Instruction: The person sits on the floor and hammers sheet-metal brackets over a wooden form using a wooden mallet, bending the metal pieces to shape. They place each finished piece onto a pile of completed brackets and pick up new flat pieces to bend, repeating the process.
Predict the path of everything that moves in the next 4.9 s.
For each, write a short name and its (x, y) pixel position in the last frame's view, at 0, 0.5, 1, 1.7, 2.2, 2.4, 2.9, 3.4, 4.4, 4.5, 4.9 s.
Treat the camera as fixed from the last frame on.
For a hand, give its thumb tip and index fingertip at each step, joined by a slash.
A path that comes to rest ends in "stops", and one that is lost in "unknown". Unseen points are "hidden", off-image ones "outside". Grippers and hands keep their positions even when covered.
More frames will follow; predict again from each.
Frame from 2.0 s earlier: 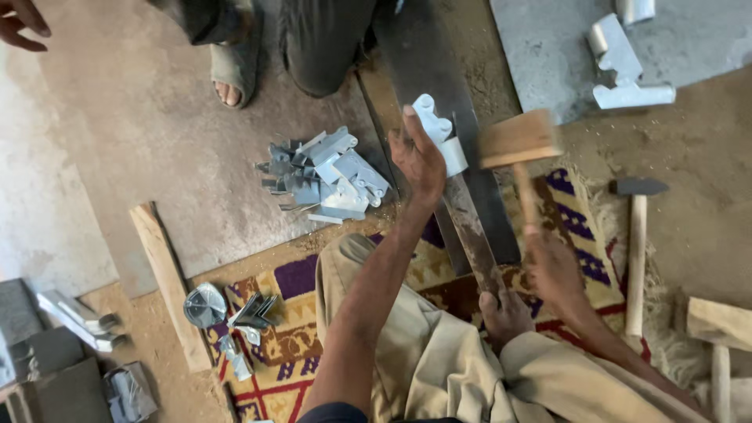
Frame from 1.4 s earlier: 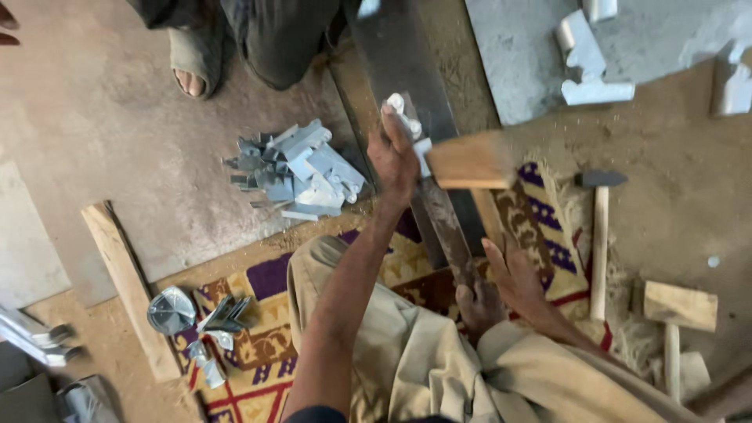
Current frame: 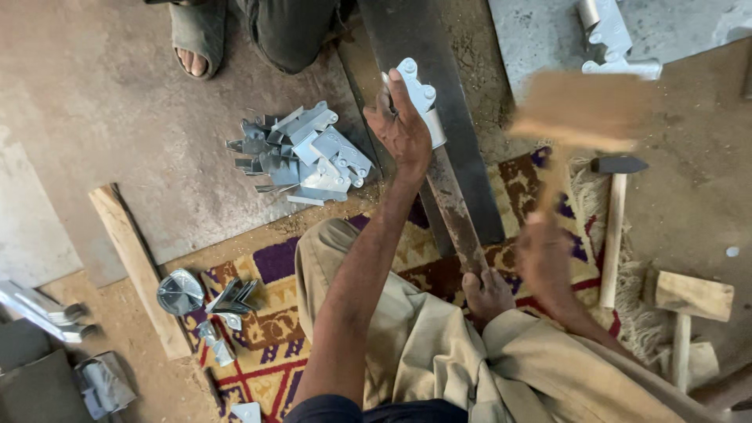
wooden mallet: (572, 129) (492, 161) (634, 130) (506, 170) (552, 221) (556, 215) (558, 220) (557, 221) (548, 220) (549, 219) (550, 209)
sheet-metal bracket: (421, 102) (422, 109) (422, 112) (423, 118) (346, 36) (380, 64) (556, 59) (571, 2) stops
left hand: (404, 96)/(390, 72) (393, 100)/(400, 90) (400, 119)/(438, 133) (400, 120)/(433, 128) (341, 48)/(378, 62) (353, 57)/(402, 76) (541, 117)/(499, 73) (455, 160)/(417, 138) (453, 163)/(422, 130) (428, 142)/(433, 128) (353, 153)/(336, 121)
right hand: (545, 218)/(529, 228) (505, 243)/(509, 239) (568, 248)/(548, 246) (510, 238)/(510, 244) (523, 301)/(538, 272) (538, 273)/(548, 276) (530, 278)/(548, 274) (526, 282)/(541, 282) (514, 279)/(539, 285) (515, 277)/(536, 281) (521, 277)/(526, 263)

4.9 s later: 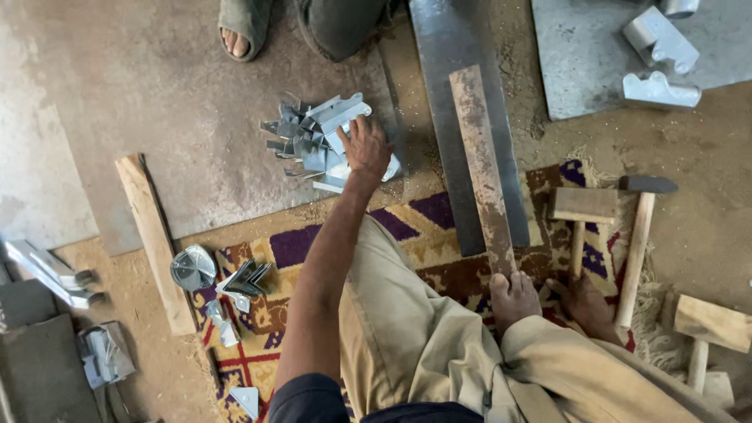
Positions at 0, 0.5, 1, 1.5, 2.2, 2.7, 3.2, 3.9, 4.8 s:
wooden mallet: (583, 216) (582, 215) (602, 179) outside (732, 72) (547, 108) (656, 85) (633, 83) (555, 95)
sheet-metal bracket: (374, 155) (433, 143) (473, 139) (468, 143) (486, 138) (481, 140) (473, 145) (477, 143) (475, 138)
left hand: (382, 143)/(367, 108) (409, 113)/(416, 114) (469, 109)/(455, 104) (425, 78)/(454, 111) (441, 73)/(441, 91) (440, 74)/(449, 96) (434, 91)/(457, 104) (425, 83)/(453, 92) (431, 61)/(468, 70)
right hand: (547, 284)/(552, 271) (547, 277)/(563, 275) (582, 246)/(579, 268) (636, 217)/(602, 218) (632, 196)/(594, 213) (583, 196)/(567, 220) (603, 200)/(584, 220) (601, 196)/(577, 219) (560, 189)/(550, 216)

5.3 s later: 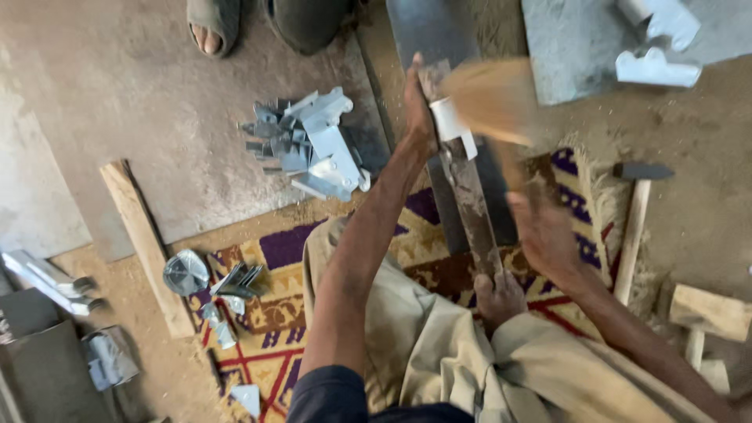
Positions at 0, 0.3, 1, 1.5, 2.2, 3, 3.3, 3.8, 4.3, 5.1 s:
wooden mallet: (493, 118) (492, 131) (535, 221) (548, 195) (662, 176) (523, 133) outside (506, 144) (576, 123) (609, 94)
sheet-metal bracket: (451, 127) (445, 132) (431, 93) (427, 117) (443, 110) (438, 119) (449, 99) (441, 96) (442, 115) (439, 94)
left hand: (415, 58)/(467, 71) (414, 59)/(453, 67) (418, 101)/(462, 84) (410, 91)/(414, 90) (412, 79)/(427, 91) (410, 88)/(419, 86) (426, 83)/(404, 70) (422, 84)/(411, 70) (414, 82)/(422, 84) (422, 73)/(419, 67)
right hand: (525, 201)/(523, 205) (520, 208)/(529, 207) (535, 291)/(540, 268) (553, 262)/(556, 265) (573, 239)/(547, 236) (537, 222)/(528, 222) (646, 270)/(594, 267) (530, 225)/(531, 239) (541, 222)/(534, 242) (580, 221)/(567, 231)

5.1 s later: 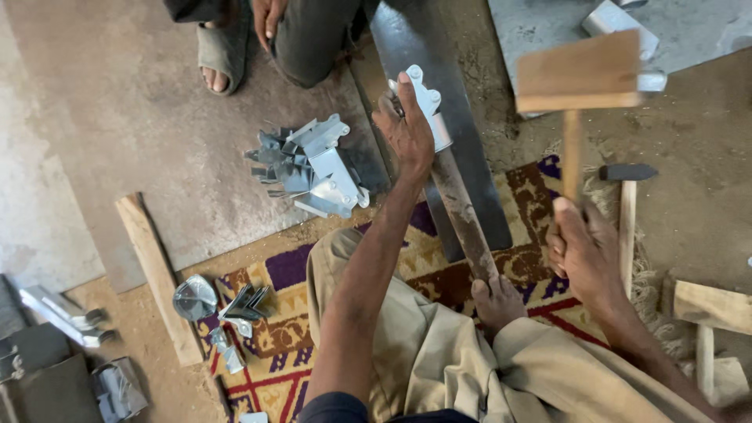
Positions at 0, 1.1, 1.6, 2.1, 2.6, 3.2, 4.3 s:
wooden mallet: (576, 94) (518, 137) (519, 156) (710, 139) (707, 209) (622, 125) (555, 211)
sheet-metal bracket: (425, 107) (427, 112) (427, 109) (426, 113) (426, 114) (422, 116) (360, 67)
left hand: (407, 88)/(406, 85) (400, 92)/(402, 82) (407, 100)/(397, 81) (407, 112)/(449, 131) (408, 111)/(441, 120) (404, 112)/(433, 117) (337, 59)/(376, 69)
right hand: (564, 211)/(555, 224) (530, 222)/(533, 229) (523, 244)/(528, 226) (620, 243)/(586, 246) (626, 243)/(593, 234) (569, 231)/(554, 247) (541, 281)/(543, 280)

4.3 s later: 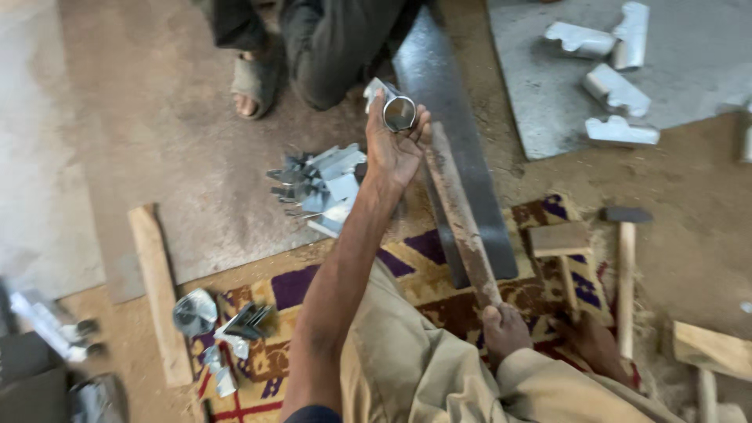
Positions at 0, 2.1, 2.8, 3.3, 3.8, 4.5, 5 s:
wooden mallet: (562, 251) hidden (555, 241) (533, 169) (482, 162) (631, 171) (530, 139)
sheet-metal bracket: (392, 106) hidden (548, 56) stops
sheet-metal bracket: (343, 192) (330, 200) (444, 179) (437, 187) (442, 188) (455, 183) (453, 184)
left hand: (375, 97)/(409, 108) (346, 184)/(333, 166) (446, 162)/(404, 145) (402, 141)/(426, 160) (400, 133)/(414, 155) (409, 134)/(418, 150) (409, 132)/(415, 145)
right hand: (549, 319)/(550, 319) (480, 292)/(489, 289) (558, 291)/(565, 316) (529, 239)/(528, 258) (516, 235)/(516, 235) (556, 233)/(538, 242) (539, 224)/(531, 250)

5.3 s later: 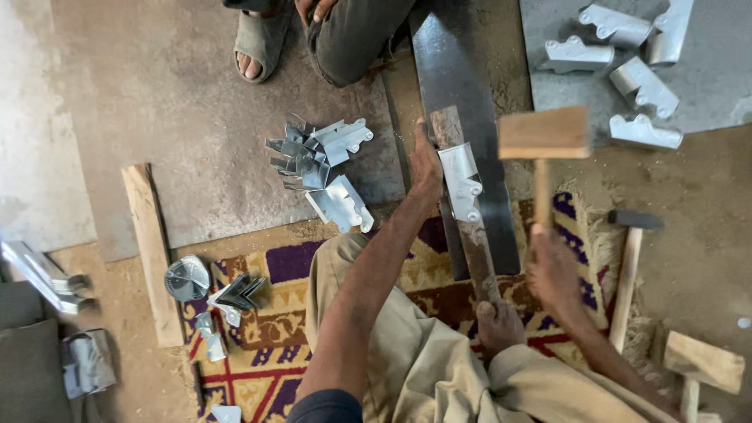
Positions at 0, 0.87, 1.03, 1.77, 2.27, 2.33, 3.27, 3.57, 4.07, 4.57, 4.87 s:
wooden mallet: (543, 148) (659, 138) (524, 167) (512, 164) (545, 247) (543, 244) (562, 162) (531, 72) (661, 155) (579, 204) (550, 194)
sheet-metal bracket: (462, 181) (463, 183) (463, 182) (452, 178) (461, 187) (459, 172) (451, 149) (448, 152) (447, 158) (449, 163) (449, 167)
left hand: (421, 125)/(437, 133) (415, 122)/(451, 129) (415, 115)/(447, 126) (421, 106)/(453, 109) (447, 187)/(484, 179) (441, 173)/(475, 164) (450, 130)/(440, 134) (426, 122)/(433, 148) (423, 133)/(424, 135) (440, 142)/(430, 124) (422, 142)/(439, 146)
right hand: (543, 233)/(535, 242) (585, 234)/(558, 253) (536, 245)/(531, 238) (528, 249)/(534, 244) (481, 312)/(483, 304) (480, 307)/(488, 299) (562, 244)/(547, 257) (537, 181)/(531, 206) (597, 279)/(569, 283) (555, 270)/(545, 282) (532, 266)/(530, 271)

